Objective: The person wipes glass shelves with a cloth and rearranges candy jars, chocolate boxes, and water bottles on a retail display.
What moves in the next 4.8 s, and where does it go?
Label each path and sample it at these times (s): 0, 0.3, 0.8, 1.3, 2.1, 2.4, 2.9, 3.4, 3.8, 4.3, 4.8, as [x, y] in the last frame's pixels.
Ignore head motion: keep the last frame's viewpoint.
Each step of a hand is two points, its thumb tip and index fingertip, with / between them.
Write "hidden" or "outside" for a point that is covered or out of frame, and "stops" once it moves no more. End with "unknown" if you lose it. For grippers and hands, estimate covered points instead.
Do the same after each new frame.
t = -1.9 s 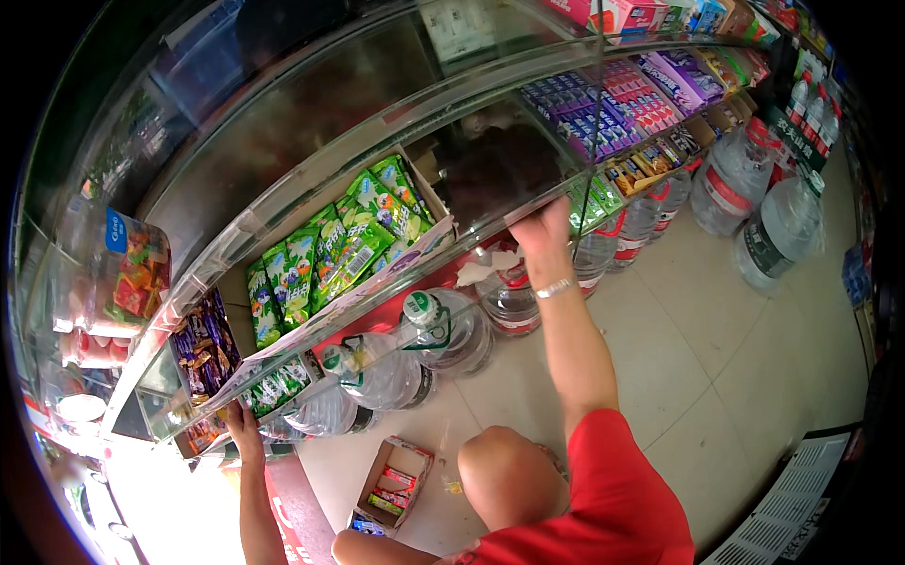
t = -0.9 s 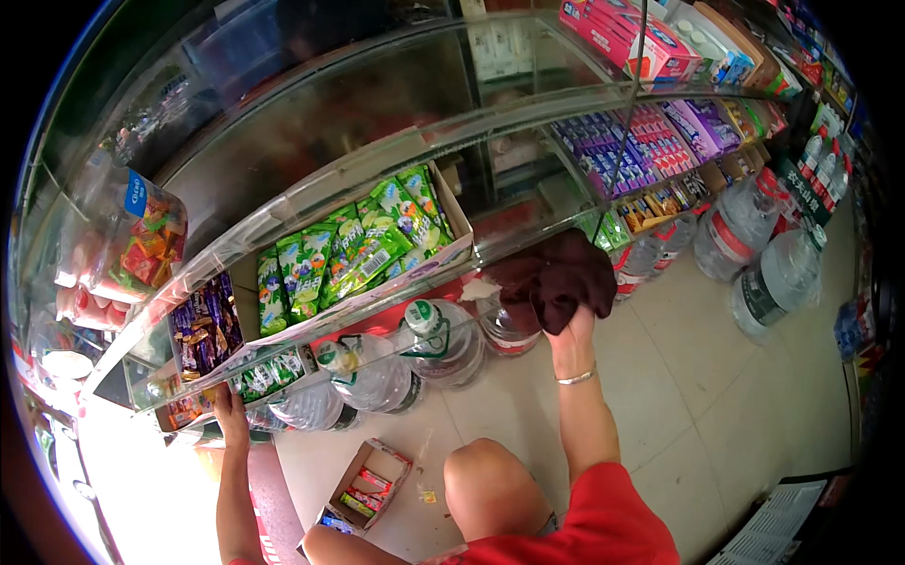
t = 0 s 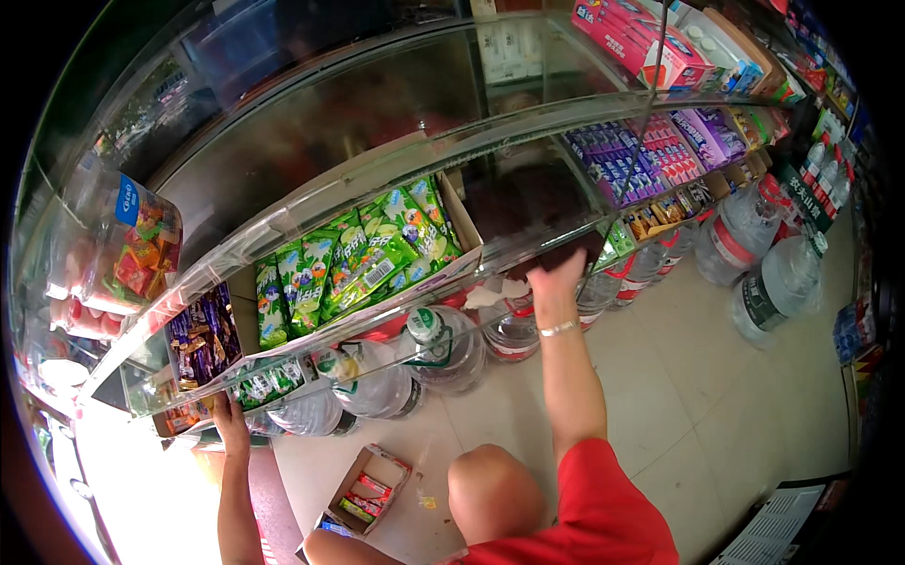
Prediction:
dark maroon cloth: [530, 215] [534, 221] [544, 221] [535, 237] [520, 189] [470, 307] [395, 328] [576, 271] [677, 253] [562, 210] [594, 213]
left hand: [232, 402]/[226, 383] [233, 400]/[227, 382] [234, 403]/[225, 383] [234, 400]/[225, 382] [233, 399]/[223, 380] [235, 401]/[226, 381] [232, 399]/[224, 382] [238, 396]/[236, 389] stops
right hand: [579, 217]/[553, 198] [572, 218]/[549, 198] [581, 221]/[559, 200] [570, 215]/[546, 193] [548, 180]/[521, 157] [498, 246]/[463, 233] [418, 250]/[377, 247] [609, 240]/[581, 219] [641, 255]/[639, 215] [567, 207]/[574, 210] [615, 181]/[603, 157]

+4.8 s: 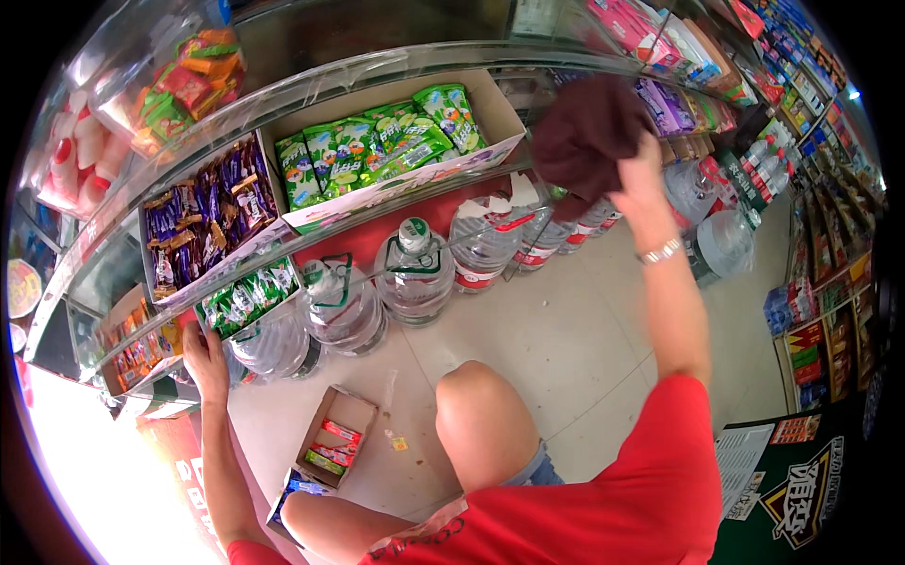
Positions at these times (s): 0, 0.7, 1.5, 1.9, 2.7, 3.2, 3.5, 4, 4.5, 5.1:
dark maroon cloth: [587, 138] [576, 169] [504, 200] [537, 257] [414, 218] [494, 192] [446, 207] [477, 201] [348, 261] [431, 233]
left hand: [208, 329]/[204, 329] [202, 330]/[199, 326] [200, 329]/[198, 328] [191, 335]/[188, 325] [232, 375]/[228, 363] [250, 396]/[247, 384] [255, 408]/[252, 398] [267, 411]/[266, 401] [287, 388]/[288, 374] [293, 392]/[291, 376]
right hand: [609, 115]/[595, 101] [603, 174]/[599, 147] [524, 204]/[516, 162] [569, 228]/[539, 219] [446, 200]/[425, 185] [515, 194]/[525, 171] [468, 209]/[488, 187] [501, 185]/[493, 157] [363, 276]/[375, 247] [441, 215]/[428, 197]

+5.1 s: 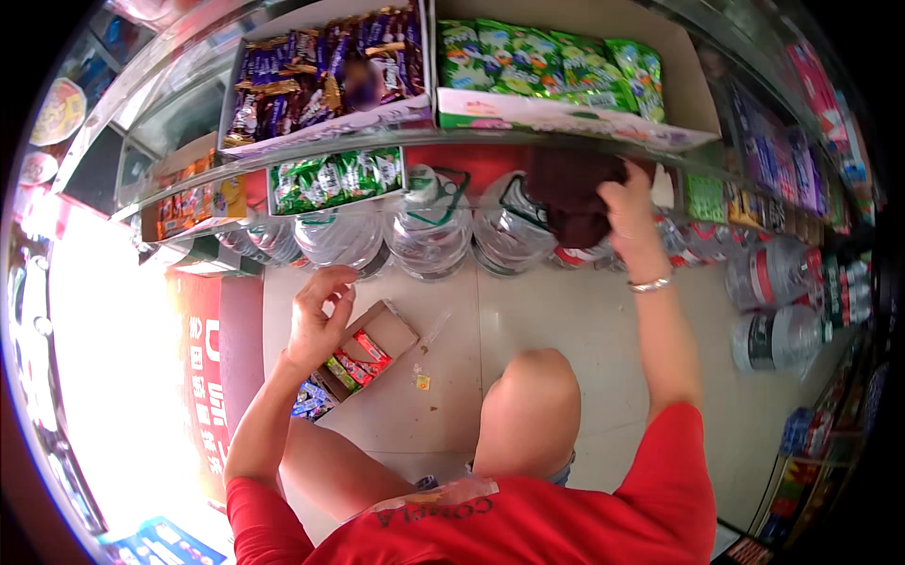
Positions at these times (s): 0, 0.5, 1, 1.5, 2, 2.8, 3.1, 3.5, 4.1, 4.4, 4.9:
dark maroon cloth: [571, 191] [436, 194] [596, 190] [642, 202] [641, 210] [496, 152] [417, 162] [316, 185] [304, 184] [358, 183] [330, 188]
small box of green-and-white candies: [337, 179] [337, 179] [337, 179] [337, 179] [333, 176] [299, 276] [256, 342] [245, 343] [279, 370] [316, 394] [332, 402]
left hand: [349, 295]/[353, 278] [405, 244]/[408, 208] [362, 246]/[357, 207] [288, 189]/[279, 174] [269, 177]/[271, 169] [236, 297]/[246, 285] [211, 372]/[218, 359] [202, 373]/[210, 358] [235, 395]/[242, 380] [269, 415]/[275, 400] [291, 425]/[289, 404]
right hand: [590, 177]/[582, 153] [439, 197]/[431, 176] [610, 193]/[610, 190] [624, 195]/[625, 184] [606, 197]/[619, 179] [478, 142]/[486, 126] [344, 147]/[350, 145] [337, 204]/[327, 201] [308, 194]/[288, 171] [367, 202]/[349, 184] [339, 202]/[324, 189]

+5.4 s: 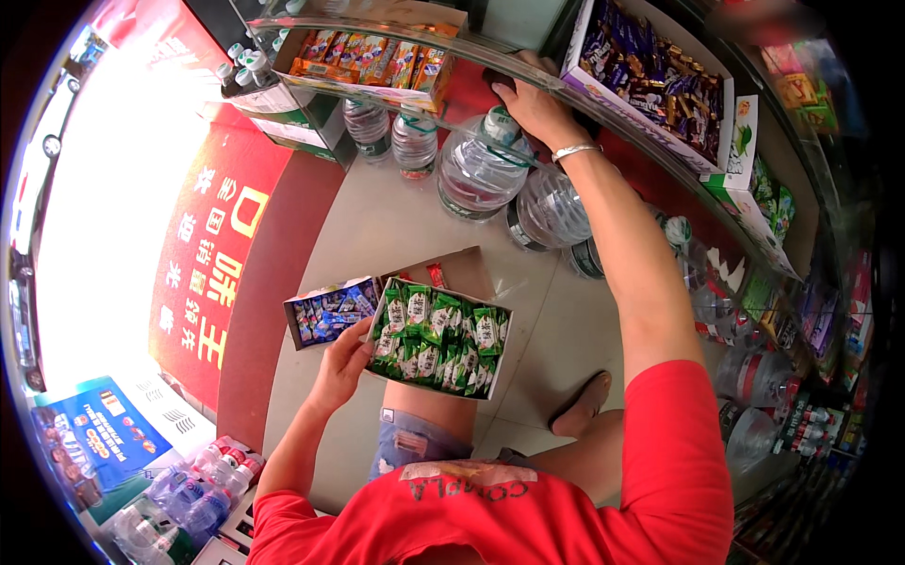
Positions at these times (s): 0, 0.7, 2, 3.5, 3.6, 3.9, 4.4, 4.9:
dark maroon cloth: [503, 79] [677, 230] [737, 277] [646, 364] stops
small box of green-and-white candies: [438, 339] [444, 333] [588, 150] [694, 213] stops
left hand: [369, 345]/[375, 321] [385, 324]/[397, 311] [556, 102]/[549, 91] [723, 282]/[734, 268] [724, 283]/[735, 268] [726, 276]/[737, 262] [724, 273]/[739, 258] [732, 265]/[739, 267]
right hand: [498, 86]/[499, 66] [676, 241]/[675, 225] [719, 268]/[734, 256] [654, 353]/[650, 340] stops

